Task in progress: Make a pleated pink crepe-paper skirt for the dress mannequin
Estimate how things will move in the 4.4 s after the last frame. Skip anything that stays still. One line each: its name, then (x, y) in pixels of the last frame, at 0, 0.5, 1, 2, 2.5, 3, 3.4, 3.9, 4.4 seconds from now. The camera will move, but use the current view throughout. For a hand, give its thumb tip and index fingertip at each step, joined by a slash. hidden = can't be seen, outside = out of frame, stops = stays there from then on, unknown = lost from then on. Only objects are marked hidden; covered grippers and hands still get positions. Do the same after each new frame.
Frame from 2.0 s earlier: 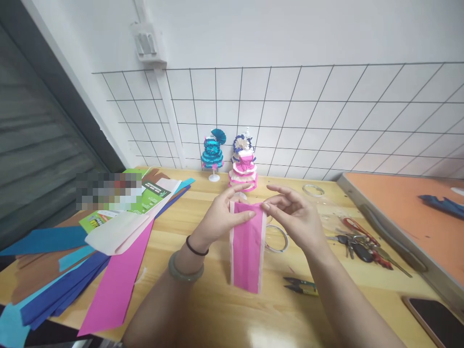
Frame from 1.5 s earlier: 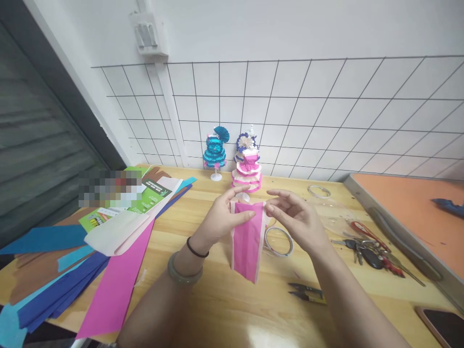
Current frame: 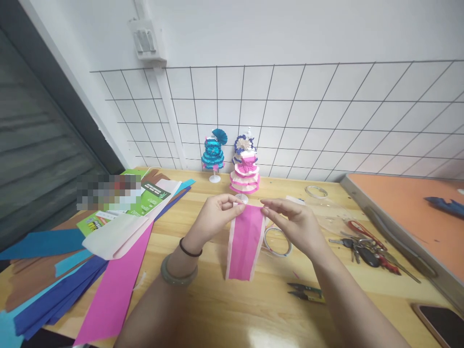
pink crepe-paper strip with pale edges: (245, 241) (245, 236) (247, 236) (251, 231) (247, 232) (251, 233) (255, 229) (252, 230) (262, 236)
left hand: (247, 207)/(243, 208) (246, 206)/(245, 201) (243, 205)/(240, 203) (242, 209)/(243, 210) (247, 212)/(239, 211) (245, 212)/(243, 205) (249, 219)/(250, 205) (251, 214)/(249, 220) (255, 219)/(257, 210)
right hand: (263, 211)/(259, 204) (264, 210)/(262, 209) (265, 210)/(261, 209) (269, 209)/(265, 211) (269, 211)/(264, 214) (266, 212)/(268, 208) (266, 214)/(265, 204) (261, 219)/(260, 204) (266, 214)/(265, 204)

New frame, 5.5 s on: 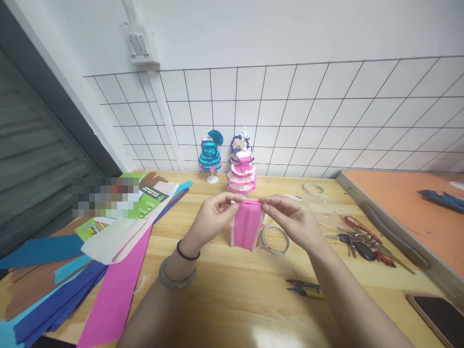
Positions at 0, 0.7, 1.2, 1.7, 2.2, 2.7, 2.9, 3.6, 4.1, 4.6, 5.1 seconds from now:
pink crepe-paper strip with pale edges: (246, 224) (243, 226) (243, 225) (244, 226) (246, 227) (248, 237) (248, 240) (250, 239) (248, 234) stops
left hand: (241, 205)/(244, 201) (240, 210)/(240, 200) (239, 209)/(240, 201) (239, 210)/(240, 202) (238, 209)/(239, 204) (239, 210)/(239, 207) (239, 210)/(240, 208) (249, 213)/(249, 210) (249, 215)/(250, 209) (244, 210)/(241, 208) (239, 208)/(238, 203)
right hand: (263, 208)/(259, 203) (260, 211)/(257, 211) (260, 210)/(258, 209) (260, 211)/(257, 207) (261, 209)/(257, 208) (261, 212)/(258, 210) (263, 210)/(259, 209) (258, 213)/(254, 212) (258, 214)/(253, 215) (264, 211)/(260, 208) (266, 211)/(260, 204)

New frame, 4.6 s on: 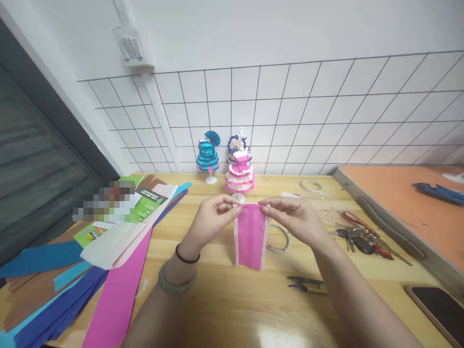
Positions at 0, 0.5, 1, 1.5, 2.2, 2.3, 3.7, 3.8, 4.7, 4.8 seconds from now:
pink crepe-paper strip with pale edges: (251, 235) (248, 233) (248, 235) (248, 237) (248, 230) (248, 223) (252, 238) (252, 241) (247, 237) (246, 234)
right hand: (263, 210)/(259, 207) (265, 210)/(259, 203) (266, 210)/(261, 206) (266, 209)/(260, 207) (262, 209)/(259, 196) (263, 210)/(258, 197) (263, 211)/(259, 205) (265, 211)/(260, 208) (263, 213)/(256, 204) (263, 212)/(256, 205)

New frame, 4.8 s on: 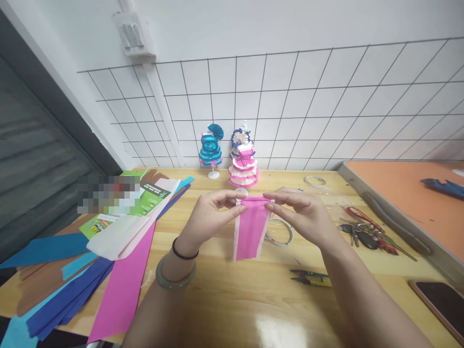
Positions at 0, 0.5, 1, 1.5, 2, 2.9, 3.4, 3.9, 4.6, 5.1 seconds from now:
left hand: (248, 209)/(247, 197) (244, 204)/(245, 196) (244, 206)/(247, 201) (245, 206)/(248, 199) (252, 214)/(254, 201) (254, 216)/(257, 207) (254, 216)/(259, 216) (253, 212)/(251, 209) (248, 207)/(246, 203) (243, 204)/(243, 200)
right hand: (269, 205)/(261, 198) (269, 206)/(261, 201) (271, 206)/(263, 203) (273, 205)/(271, 213) (268, 211)/(268, 218) (266, 214)/(264, 217) (264, 219)/(255, 213) (267, 212)/(260, 212) (267, 209)/(263, 196) (271, 205)/(265, 201)

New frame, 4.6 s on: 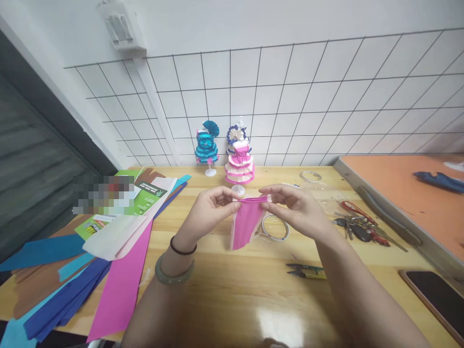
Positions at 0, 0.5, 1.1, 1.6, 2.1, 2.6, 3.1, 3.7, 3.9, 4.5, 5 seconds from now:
left hand: (243, 204)/(241, 200) (238, 201)/(238, 198) (236, 200)/(238, 196) (234, 202)/(238, 198) (238, 204)/(236, 197) (240, 205)/(246, 197) (246, 213)/(254, 204) (248, 209)/(249, 206) (247, 209)/(247, 200) (251, 211)/(255, 208) (249, 210)/(251, 206)
right hand: (262, 205)/(258, 193) (265, 202)/(260, 198) (266, 201)/(261, 198) (269, 202)/(262, 200) (265, 202)/(263, 200) (263, 208)/(258, 186) (262, 211)/(258, 208) (260, 210)/(255, 201) (262, 206)/(259, 204) (257, 213)/(252, 205) (258, 211)/(253, 203)

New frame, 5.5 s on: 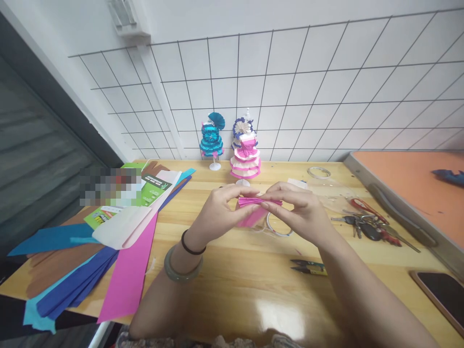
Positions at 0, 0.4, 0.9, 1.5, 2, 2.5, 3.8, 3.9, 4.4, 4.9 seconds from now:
pink crepe-paper strip with pale edges: (253, 212) (255, 219) (256, 223) (253, 216) (253, 211) (254, 211) (249, 217) (249, 216) (251, 219) (260, 220)
left hand: (259, 207)/(260, 194) (252, 200)/(255, 192) (248, 196)/(249, 189) (250, 196)/(252, 189) (250, 199)/(250, 187) (249, 198)/(253, 193) (253, 201)/(257, 200) (252, 201)/(256, 200) (251, 202)/(254, 199) (253, 207)/(257, 197)
right hand: (266, 204)/(257, 201) (272, 198)/(267, 193) (272, 198)/(269, 198) (269, 197)/(265, 191) (268, 197)/(266, 193) (269, 195)/(266, 194) (263, 208)/(257, 193) (265, 204)/(258, 195) (266, 203)/(257, 195) (264, 206)/(256, 205)

